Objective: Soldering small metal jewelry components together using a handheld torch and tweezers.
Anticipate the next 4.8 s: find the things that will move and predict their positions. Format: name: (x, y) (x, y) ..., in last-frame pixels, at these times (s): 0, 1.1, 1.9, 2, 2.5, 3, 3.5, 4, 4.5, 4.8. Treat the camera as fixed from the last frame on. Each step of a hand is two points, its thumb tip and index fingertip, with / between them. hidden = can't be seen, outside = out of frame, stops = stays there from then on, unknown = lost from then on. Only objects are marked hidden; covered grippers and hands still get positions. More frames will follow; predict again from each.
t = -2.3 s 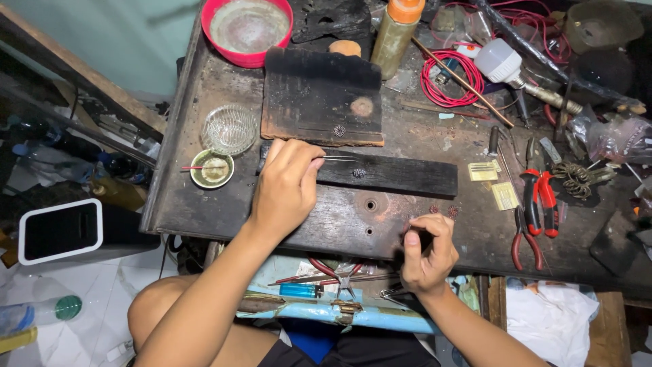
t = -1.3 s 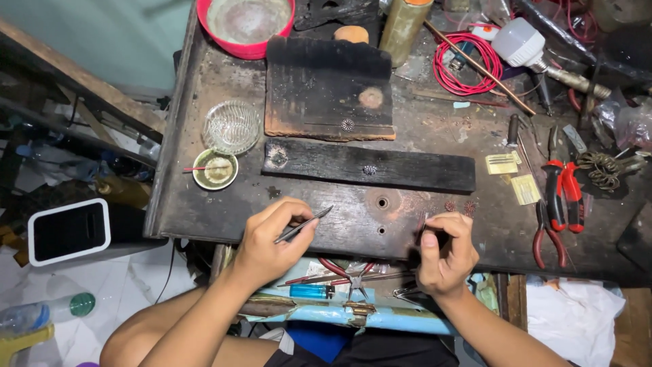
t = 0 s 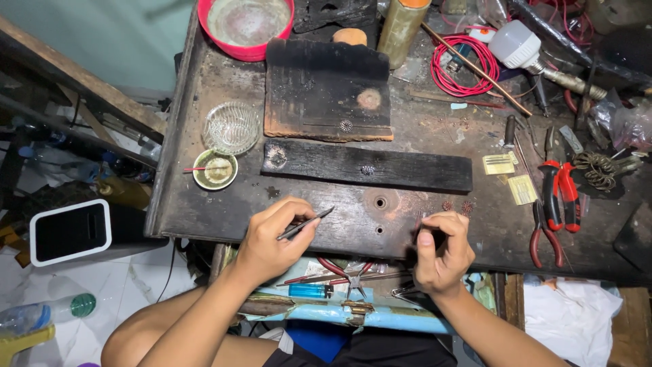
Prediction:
metal tweezers: (305, 224) (299, 263) (341, 252) (337, 252) (334, 251) (340, 257) (348, 251) (346, 252) (346, 250) (340, 249)
left hand: (318, 221)/(315, 220) (293, 271)/(295, 276) (339, 255)/(347, 269) (336, 256)/(344, 272) (333, 255)/(342, 275) (338, 261)/(345, 279) (344, 256)/(351, 273) (343, 256)/(350, 272) stops

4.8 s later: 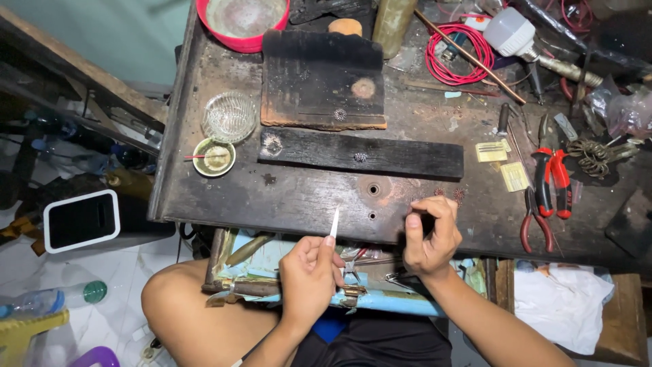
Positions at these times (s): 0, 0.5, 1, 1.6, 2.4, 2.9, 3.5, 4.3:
metal tweezers: (332, 233) (325, 233) (305, 209) (303, 216) (308, 226) (302, 221) (306, 225) (308, 224)
left hand: (330, 238)/(338, 255) (323, 238)/(328, 252) (324, 207)/(321, 208) (321, 221)/(321, 215) (320, 224)/(323, 222) (316, 222)/(315, 215) (314, 225)/(311, 221) (314, 224)/(312, 222)

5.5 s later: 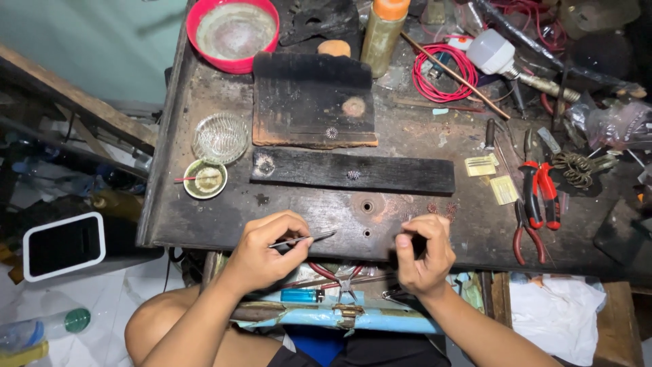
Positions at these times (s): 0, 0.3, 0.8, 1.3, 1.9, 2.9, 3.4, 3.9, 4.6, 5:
metal tweezers: (302, 241) (295, 209) (315, 178) (315, 178) (320, 179) (319, 179) (319, 179) (319, 179) (316, 179) (342, 223)
left hand: (310, 238)/(307, 238) (308, 207)/(304, 208) (323, 176)/(317, 178) (324, 178)/(319, 177) (328, 178)/(321, 177) (328, 177)/(322, 177) (328, 177)/(322, 177) (328, 177)/(322, 177) (323, 177)/(317, 176) (343, 227)/(337, 233)
right hand: (401, 234)/(403, 230) (375, 249)/(377, 235) (323, 242)/(334, 199) (313, 250)/(326, 195) (312, 249)/(328, 193) (313, 248)/(328, 193) (312, 248)/(329, 194) (312, 248)/(329, 193) (313, 250)/(326, 199) (342, 269)/(349, 259)

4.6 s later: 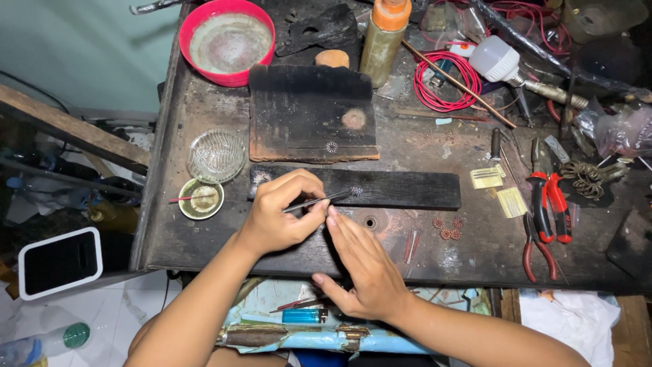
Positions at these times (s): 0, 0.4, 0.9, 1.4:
metal tweezers: (318, 202) (346, 246) (348, 251) (343, 263)
left hand: (325, 199)/(319, 199) (347, 250)/(341, 256) (350, 255)/(344, 259) (264, 242)/(269, 251)
right hand: (316, 275)/(329, 221) (347, 296)/(353, 284) (355, 325)/(359, 310) (384, 317)/(386, 309)

